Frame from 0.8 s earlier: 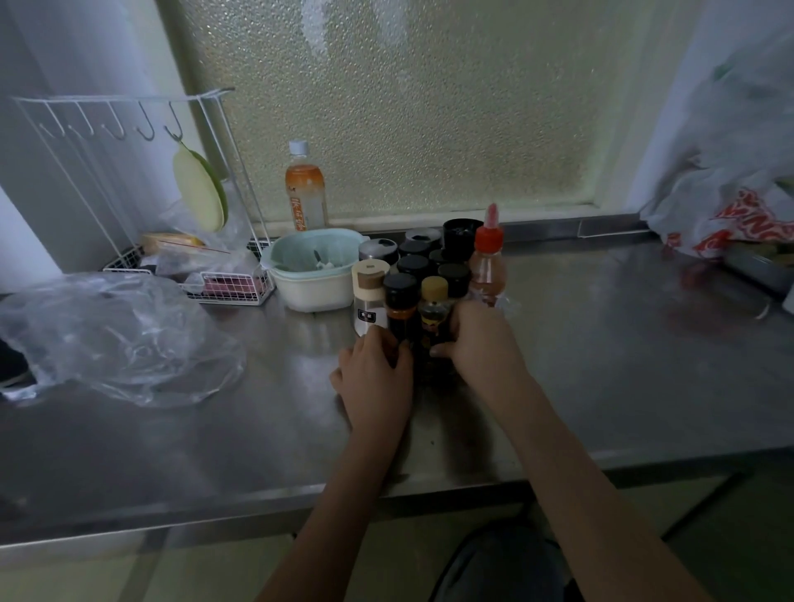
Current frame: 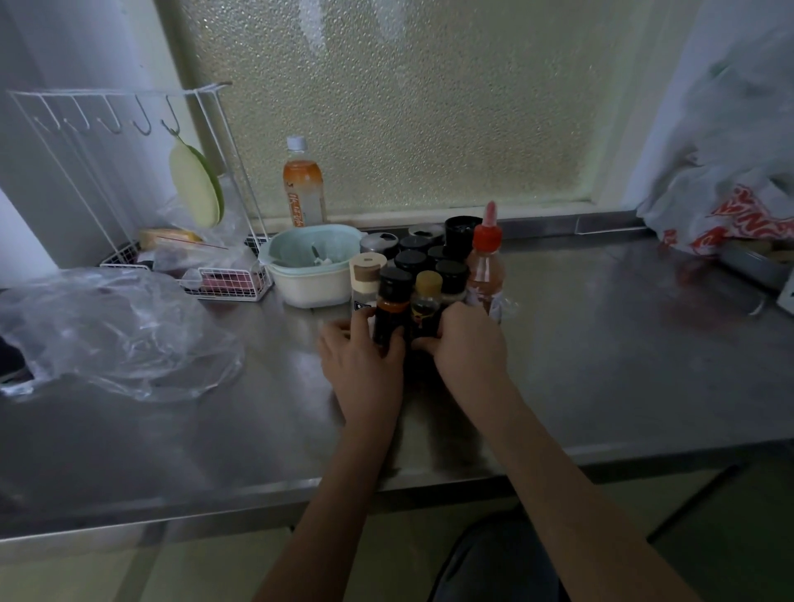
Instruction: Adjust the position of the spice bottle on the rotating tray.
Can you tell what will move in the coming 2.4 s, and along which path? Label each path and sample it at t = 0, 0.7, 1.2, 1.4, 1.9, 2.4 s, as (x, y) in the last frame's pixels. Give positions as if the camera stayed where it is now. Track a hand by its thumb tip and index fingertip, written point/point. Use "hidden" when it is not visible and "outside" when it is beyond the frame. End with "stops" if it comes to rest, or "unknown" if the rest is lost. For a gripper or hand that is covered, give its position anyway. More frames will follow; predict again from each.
clear rotating tray of spice bottles: (428, 333) (428, 333) (428, 333) (427, 333) (435, 299) (421, 266)
left hand: (397, 332)/(370, 312) (402, 330)/(392, 335) (406, 331)/(399, 339) (384, 330)/(378, 339) (439, 318)/(420, 312) (424, 285)/(407, 280)
right hand: (414, 335)/(438, 319) (415, 331)/(443, 311) (428, 338)/(449, 320) (448, 354)/(463, 347) (478, 312)/(477, 312) (457, 275)/(457, 276)

